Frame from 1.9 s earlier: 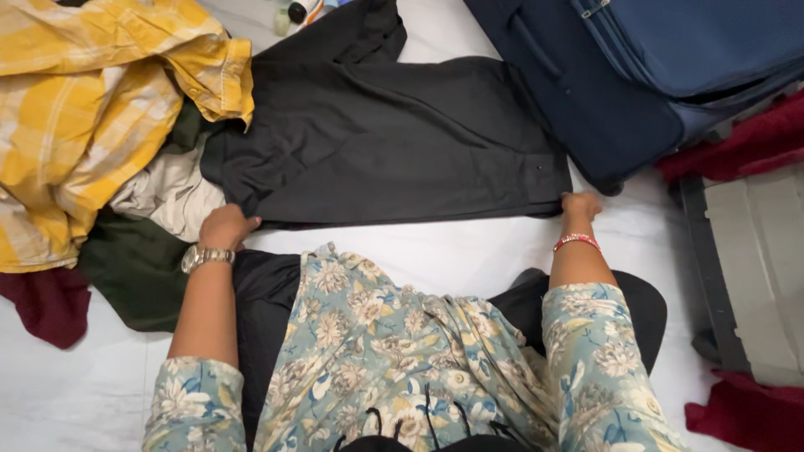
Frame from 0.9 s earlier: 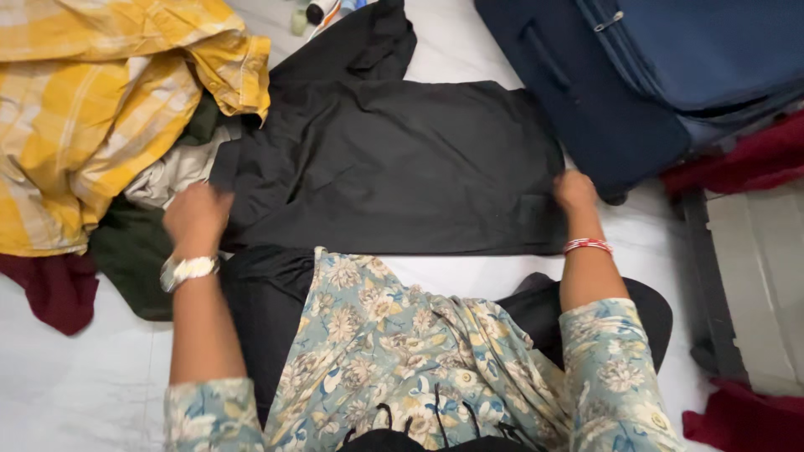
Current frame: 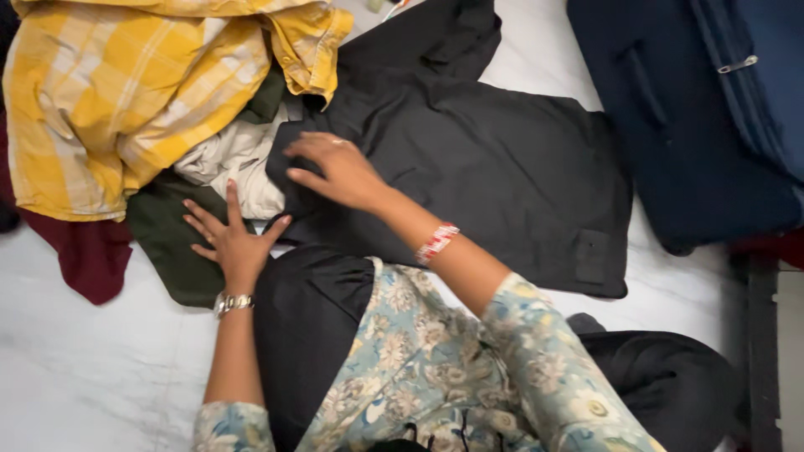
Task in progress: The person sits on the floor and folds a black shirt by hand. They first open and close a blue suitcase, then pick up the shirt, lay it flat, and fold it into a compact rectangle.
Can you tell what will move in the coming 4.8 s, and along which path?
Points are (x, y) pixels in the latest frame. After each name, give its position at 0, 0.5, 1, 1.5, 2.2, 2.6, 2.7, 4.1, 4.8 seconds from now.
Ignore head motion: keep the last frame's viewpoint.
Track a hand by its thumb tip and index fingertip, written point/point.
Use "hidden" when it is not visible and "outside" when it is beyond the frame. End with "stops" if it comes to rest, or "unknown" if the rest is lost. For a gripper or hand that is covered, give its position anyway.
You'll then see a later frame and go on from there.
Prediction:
black shirt: (452, 176) (452, 176) (452, 176) (452, 176) (472, 205) (474, 197) (474, 197) (482, 186) (478, 205)
dark green garment: (176, 245) (197, 281) (175, 280) (167, 255) stops
beige garment: (236, 163) (242, 197) (227, 199) (224, 175) stops
left hand: (292, 221)/(233, 182) (223, 204)/(198, 196) (194, 208)/(170, 194) (327, 184)/(311, 172) (360, 247)/(356, 222) (389, 134)/(386, 113) (384, 133)/(379, 108) (379, 41)/(372, 30) (383, 90)/(367, 94)
right hand: (290, 174)/(289, 153) (253, 202)/(261, 170) (253, 216)/(238, 181) (531, 219)/(546, 187) (579, 279)/(605, 241) (502, 174)/(510, 149) (490, 164)/(500, 135) (638, 135)/(645, 126) (653, 207)/(653, 197)

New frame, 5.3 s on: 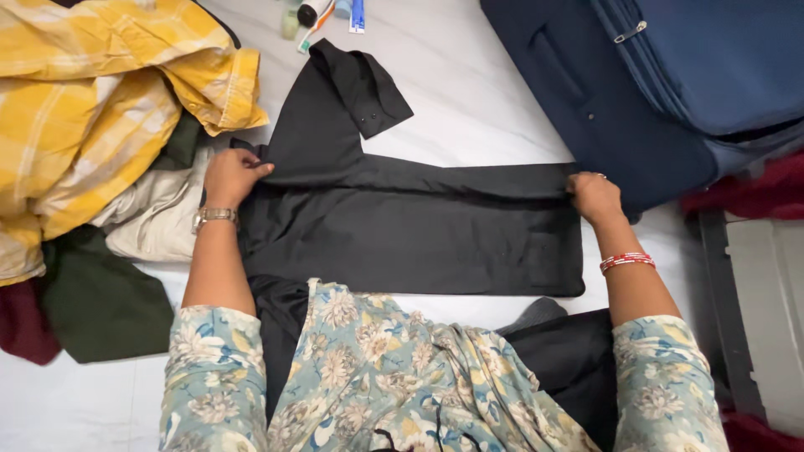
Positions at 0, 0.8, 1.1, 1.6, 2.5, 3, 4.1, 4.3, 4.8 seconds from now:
black shirt: (396, 226) (391, 227) (399, 227) (392, 218) (390, 219) (381, 219) (384, 222) (389, 221) (393, 216)
left hand: (272, 172)/(255, 166) (236, 148)/(213, 140) (257, 169)/(220, 152) (237, 161)/(213, 152) (279, 178)/(274, 173) (248, 146)/(242, 140) (251, 179)/(259, 164) (258, 184)/(267, 162) (338, 203)/(321, 221)
right hand: (575, 201)/(571, 192) (552, 179)/(545, 163) (565, 191)/(571, 162) (576, 165)/(580, 165) (363, 143)/(359, 128) (416, 99)/(415, 90) (587, 169)/(581, 155) (564, 207)/(537, 192) (535, 188)/(548, 189)

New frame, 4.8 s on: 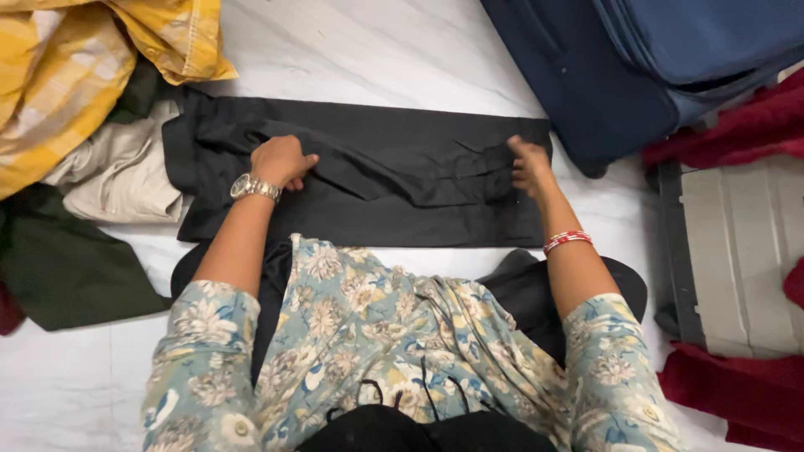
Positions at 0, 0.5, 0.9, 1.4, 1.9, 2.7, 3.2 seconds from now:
black shirt: (371, 173) (369, 177) (366, 178) (366, 172) (364, 171) (361, 173) (357, 185)
left hand: (313, 158)/(296, 178) (252, 143)/(263, 163) (250, 149)/(254, 157) (399, 196)/(380, 179) (390, 182)/(389, 178) (289, 158)/(268, 156) (234, 157)/(210, 155)
right hand: (512, 146)/(525, 148) (513, 121)/(516, 112) (525, 125)/(537, 111) (526, 130)/(528, 118) (523, 133)/(523, 121) (516, 140)/(527, 145) (507, 177)/(528, 167)

